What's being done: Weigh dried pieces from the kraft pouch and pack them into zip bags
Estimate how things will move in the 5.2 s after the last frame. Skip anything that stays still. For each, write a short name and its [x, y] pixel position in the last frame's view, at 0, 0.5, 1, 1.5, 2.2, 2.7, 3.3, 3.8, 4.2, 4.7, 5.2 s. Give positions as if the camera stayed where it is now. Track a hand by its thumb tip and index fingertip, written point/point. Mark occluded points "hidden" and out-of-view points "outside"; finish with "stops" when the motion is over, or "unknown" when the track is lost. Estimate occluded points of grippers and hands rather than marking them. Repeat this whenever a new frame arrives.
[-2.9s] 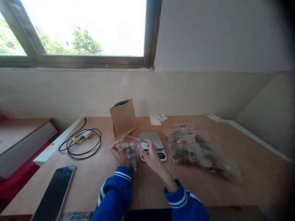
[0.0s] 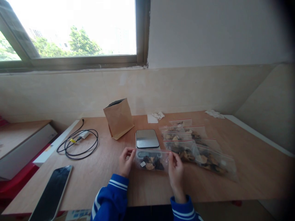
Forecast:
left hand: [135, 151]/[136, 151] [138, 152]/[137, 151] [138, 152]/[138, 152] [140, 154]/[139, 153] [140, 153]/[139, 154] [141, 154]/[141, 154] [142, 155]/[142, 156] [144, 157]/[143, 155] [145, 157]/[144, 158] [147, 160]/[145, 157] [148, 161]/[146, 161]
right hand: [171, 155]/[168, 154] [165, 156]/[165, 153] [167, 155]/[166, 154] [165, 156]/[164, 154] [163, 156]/[161, 155] [162, 158]/[157, 154] [159, 158]/[157, 158] [159, 159]/[156, 157] [156, 160]/[154, 160] [157, 159]/[155, 158] [154, 161]/[153, 163]

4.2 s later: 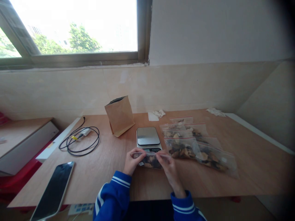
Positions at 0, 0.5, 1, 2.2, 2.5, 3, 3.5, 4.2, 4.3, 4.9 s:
clear zip bag with white label: [150, 160] [150, 161] [150, 162] [150, 162] [150, 162] [153, 162] [174, 162] [183, 158] [182, 154] [182, 154]
left hand: [146, 154]/[145, 155] [148, 157]/[146, 154] [149, 158]/[147, 158] [150, 157]/[148, 158] [149, 156]/[147, 157] [143, 151]/[147, 156] [131, 147]/[135, 143] [116, 132]/[115, 131] [116, 132]/[114, 131] [113, 138]/[110, 133]
right hand: [157, 156]/[155, 156] [157, 155]/[155, 154] [155, 157]/[154, 159] [153, 158]/[154, 161] [155, 158]/[153, 161] [165, 155]/[157, 153] [191, 153]/[182, 153] [183, 155]/[183, 146] [183, 154]/[184, 146] [181, 150]/[181, 145]

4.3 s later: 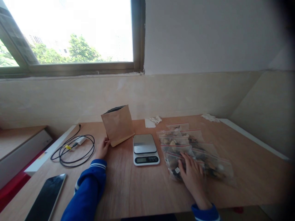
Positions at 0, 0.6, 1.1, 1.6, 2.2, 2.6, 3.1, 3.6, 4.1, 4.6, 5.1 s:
clear zip bag with white label: [180, 168] [180, 168] [180, 168] [180, 168] [180, 168] [179, 163] [129, 171] [124, 173] [129, 158] [125, 150] [123, 147]
left hand: [112, 140]/[111, 139] [110, 147]/[107, 141] [112, 155]/[113, 149] unknown
right hand: [181, 163]/[181, 154] [179, 159]/[179, 153] [179, 160]/[178, 153] [179, 160]/[178, 153] [179, 160]/[178, 154] [181, 159]/[181, 153] [136, 167]/[136, 169] [126, 170]/[123, 170] [146, 152]/[149, 158] [132, 146]/[138, 151] [119, 147]/[119, 142]

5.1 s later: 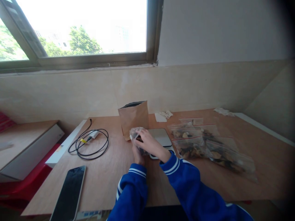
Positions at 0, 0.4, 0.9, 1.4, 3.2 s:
right hand: [136, 140]/[134, 135] [136, 143]/[134, 137] [140, 140]/[137, 138] [142, 140]/[138, 138] [141, 147]/[136, 142]

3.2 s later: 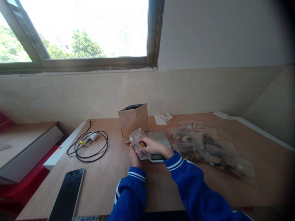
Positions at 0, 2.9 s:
handful of dried pieces: [142, 144] [132, 110]
right hand: [141, 150]/[136, 145] [131, 111]/[128, 110]

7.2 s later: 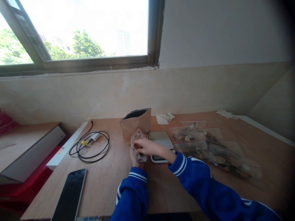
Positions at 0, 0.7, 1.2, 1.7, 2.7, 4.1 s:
pinch of dried pieces: [137, 148] [137, 113] [136, 103] hidden hidden hidden
right hand: [137, 152]/[133, 151] [135, 110]/[135, 108] [135, 98]/[136, 97] [136, 111]/[128, 109] [131, 116]/[132, 111] [139, 157]/[138, 154]

